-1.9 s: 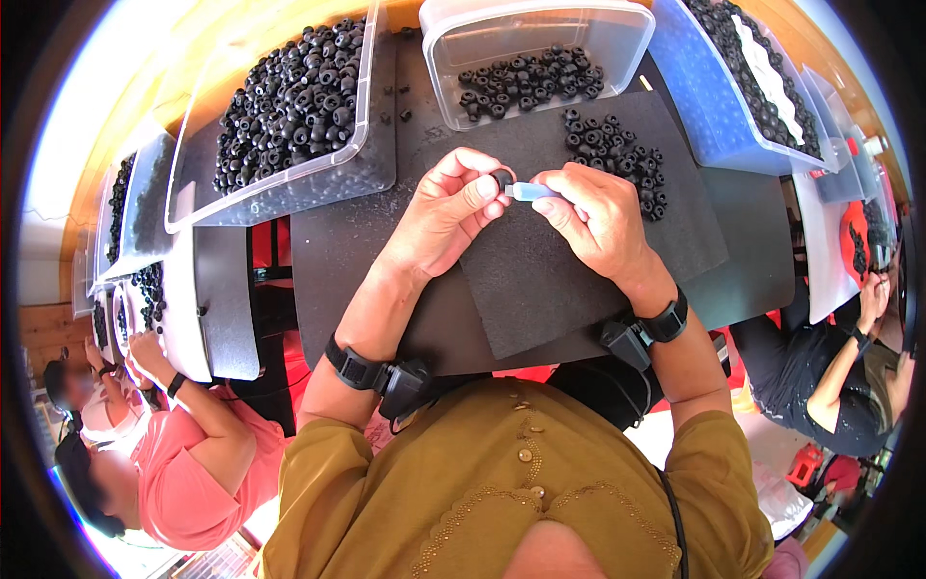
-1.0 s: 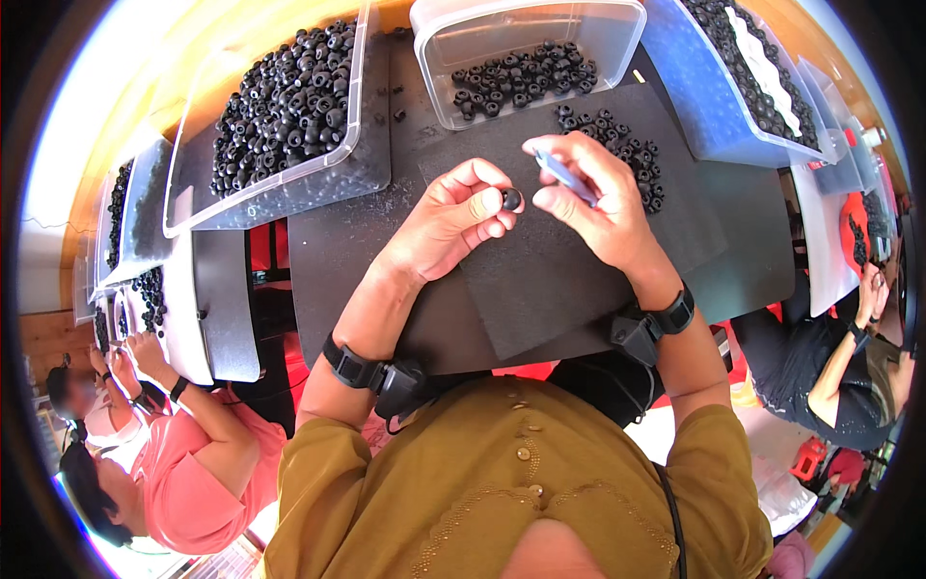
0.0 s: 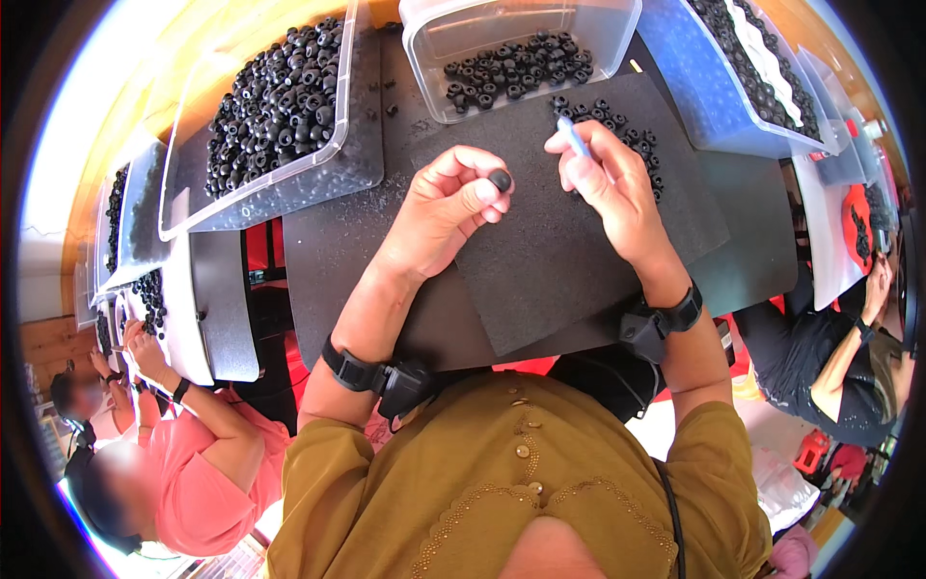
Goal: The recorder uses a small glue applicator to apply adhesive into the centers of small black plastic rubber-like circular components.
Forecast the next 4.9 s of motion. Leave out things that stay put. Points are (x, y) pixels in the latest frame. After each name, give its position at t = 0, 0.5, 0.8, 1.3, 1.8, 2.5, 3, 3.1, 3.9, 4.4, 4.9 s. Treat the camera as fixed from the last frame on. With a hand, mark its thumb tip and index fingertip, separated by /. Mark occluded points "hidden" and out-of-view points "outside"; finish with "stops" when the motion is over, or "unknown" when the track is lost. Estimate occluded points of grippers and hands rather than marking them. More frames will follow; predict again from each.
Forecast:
light blue applicator tool: (574, 140) (525, 186) (525, 185) (525, 184) (600, 111) (622, 106) (585, 123) (583, 127) (548, 161) (530, 176) (527, 174)
small black round component: (498, 181) (490, 175) (490, 175) (489, 175) (266, 89) hidden hidden hidden hidden hidden hidden
small black round component: hidden hidden hidden hidden hidden hidden (510, 150) (503, 146) (478, 152) (484, 157) (493, 166)
left hand: (493, 189)/(501, 174) (475, 181)/(487, 166) (474, 180)/(486, 165) (480, 184)/(486, 161) (268, 111)/(249, 87) (541, 179)/(555, 157) (509, 168)/(518, 136) (500, 164)/(507, 132) (461, 153)/(483, 138) (467, 162)/(481, 142) (473, 167)/(486, 157)
right hand: (565, 159)/(558, 158) (532, 200)/(538, 185) (532, 198)/(538, 187) (534, 197)/(542, 186) (596, 125)/(588, 121) (622, 118)/(611, 110) (588, 135)/(579, 128) (583, 138)/(576, 131) (547, 172)/(547, 154) (535, 190)/(539, 172) (532, 191)/(536, 174)

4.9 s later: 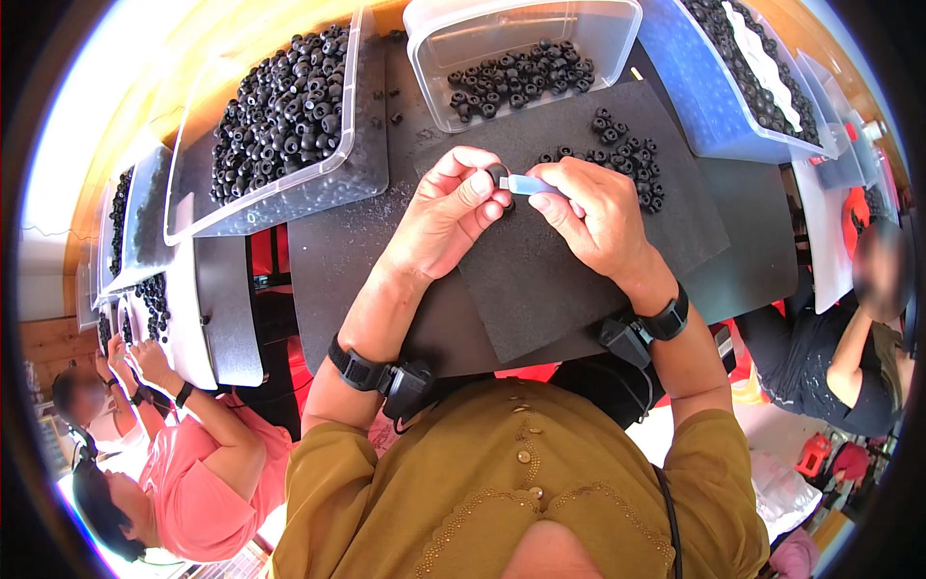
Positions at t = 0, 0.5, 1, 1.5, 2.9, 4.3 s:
light blue applicator tool: (530, 184) (554, 164) (578, 145) (560, 183) (526, 189) (542, 172)
small black round component: (496, 175) (494, 174) (508, 189) (528, 199) (494, 180) hidden
small black round component: (508, 206) (508, 206) (508, 206) (508, 206) (508, 206) (490, 169)
left hand: (477, 176)/(489, 167) (475, 175)/(488, 167) (492, 184)/(501, 182) (513, 196)/(521, 189) (470, 174)/(483, 168) (480, 176)/(492, 147)

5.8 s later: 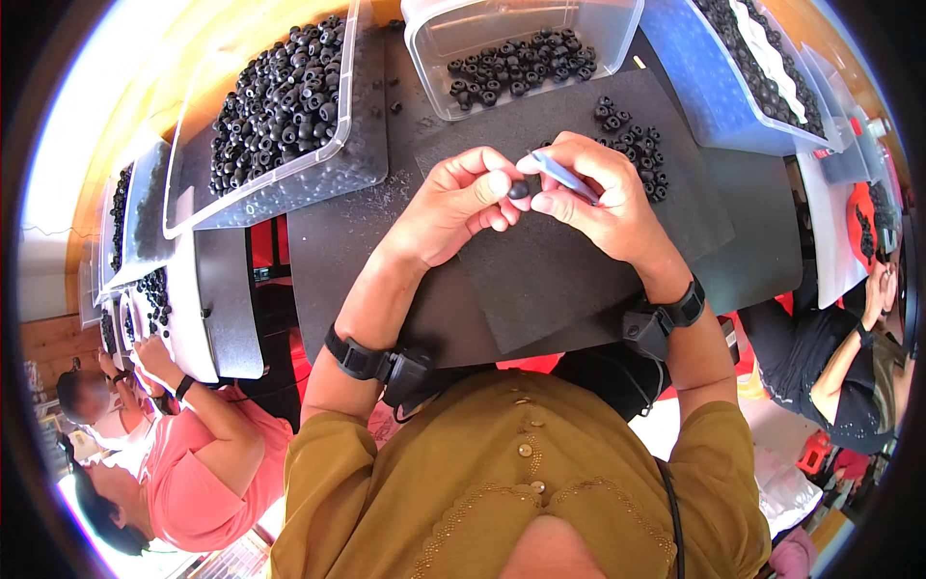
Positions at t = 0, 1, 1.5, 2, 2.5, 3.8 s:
light blue applicator tool: (561, 174) (530, 176) (527, 173) (592, 109) (550, 145) (530, 177)
small black round component: (518, 190) (494, 163) (495, 165) hidden hidden hidden
small black round component: hidden hidden hidden hidden (528, 180) (490, 162)
left hand: (495, 174)/(509, 179) (470, 159)/(487, 152) (480, 166)/(492, 161) (321, 97)/(306, 72) (524, 194)/(530, 173) (470, 168)/(482, 143)
right hand: (535, 195)/(532, 162) (539, 189)/(544, 177) (542, 177)/(550, 168) (597, 120)/(594, 119) (563, 154)/(562, 144) (538, 189)/(542, 170)

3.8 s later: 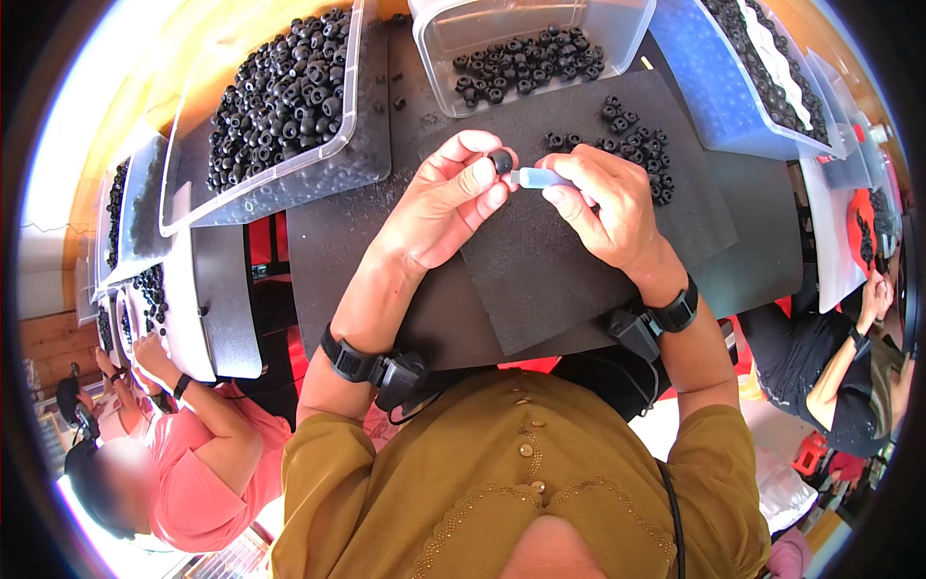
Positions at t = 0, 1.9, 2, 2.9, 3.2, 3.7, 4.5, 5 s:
light blue applicator tool: (540, 178) (540, 177) (540, 177) (563, 130) (590, 108) (601, 107) (547, 166) (534, 180)
small black round component: (499, 162) (506, 162) (507, 162) (542, 212) (485, 196) hidden hidden hidden
left hand: (478, 167)/(491, 142) (481, 161)/(500, 148) (481, 161)/(500, 149) (524, 208)/(534, 194) (467, 199)/(461, 181) (554, 168)/(571, 145) (474, 159)/(500, 139) (480, 168)/(494, 147)
right hand: (547, 191)/(551, 171) (548, 190)/(557, 176) (548, 190)/(556, 176) (571, 147)/(578, 141) (593, 124)/(593, 124) (605, 121)/(603, 120) (550, 177)/(555, 164) (541, 195)/(546, 177)

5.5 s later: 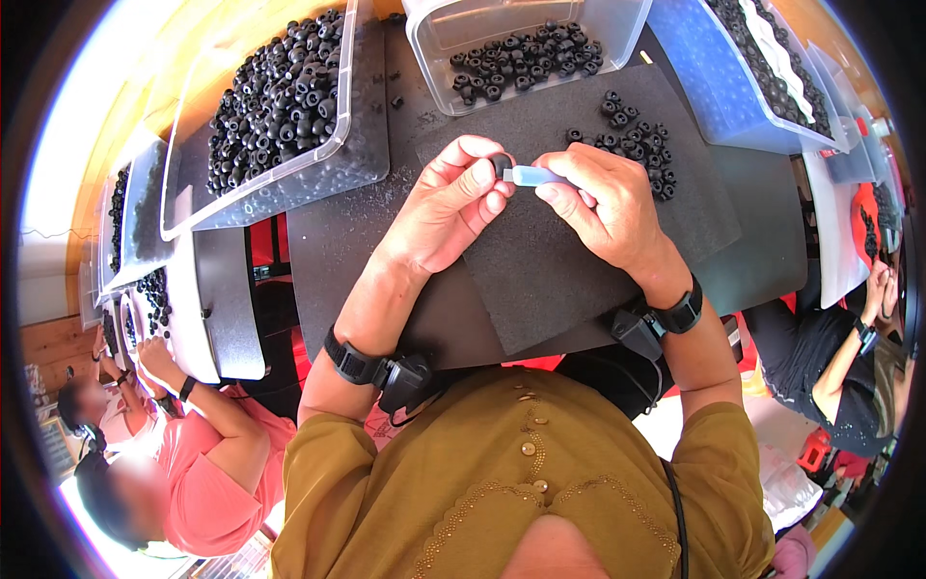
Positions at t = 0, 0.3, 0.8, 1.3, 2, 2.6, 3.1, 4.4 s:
light blue applicator tool: (532, 177) (607, 91) (565, 168) (562, 161) (535, 176) (579, 140) (605, 108) (650, 104)
small black round component: (501, 166) (552, 246) (534, 183) (507, 165) (499, 166) (511, 184) hidden hidden
left hand: (478, 167)/(492, 150) (535, 233)/(541, 216) (516, 187)/(529, 183) (490, 166)/(506, 153) (481, 167)/(489, 154) (502, 181)/(501, 177) (590, 346)/(582, 256) (568, 149)/(590, 131)
right hand: (540, 189)/(547, 173) (604, 106)/(605, 112) (536, 195)/(543, 176) (564, 174)/(565, 170) (543, 191)/(552, 179) (562, 160)/(565, 155) (589, 127)/(581, 120) (641, 106)/(612, 99)

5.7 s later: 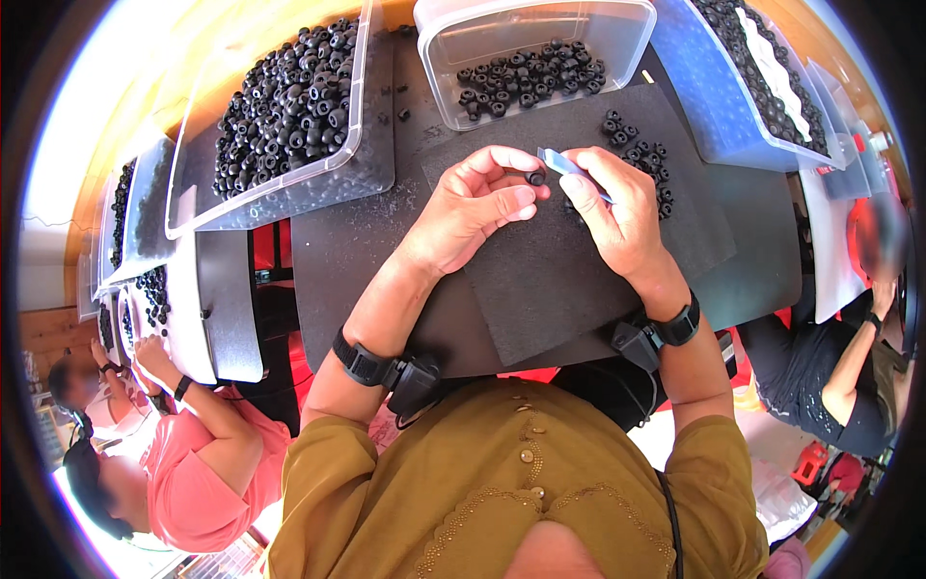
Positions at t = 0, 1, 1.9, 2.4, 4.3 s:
light blue applicator tool: (563, 165) (554, 177) (541, 176) (574, 168) (542, 185)
small black round component: (535, 178) (502, 159) (511, 167) (545, 191) (501, 166)
left hand: (524, 188)/(538, 162) (479, 157)/(499, 139) (491, 161)/(504, 156) (522, 182)/(536, 174) (481, 171)/(496, 146)
right hand: (565, 179)/(564, 164) (557, 187)/(560, 171) (549, 182)/(557, 175) (547, 195)/(552, 179) (551, 195)/(557, 184)

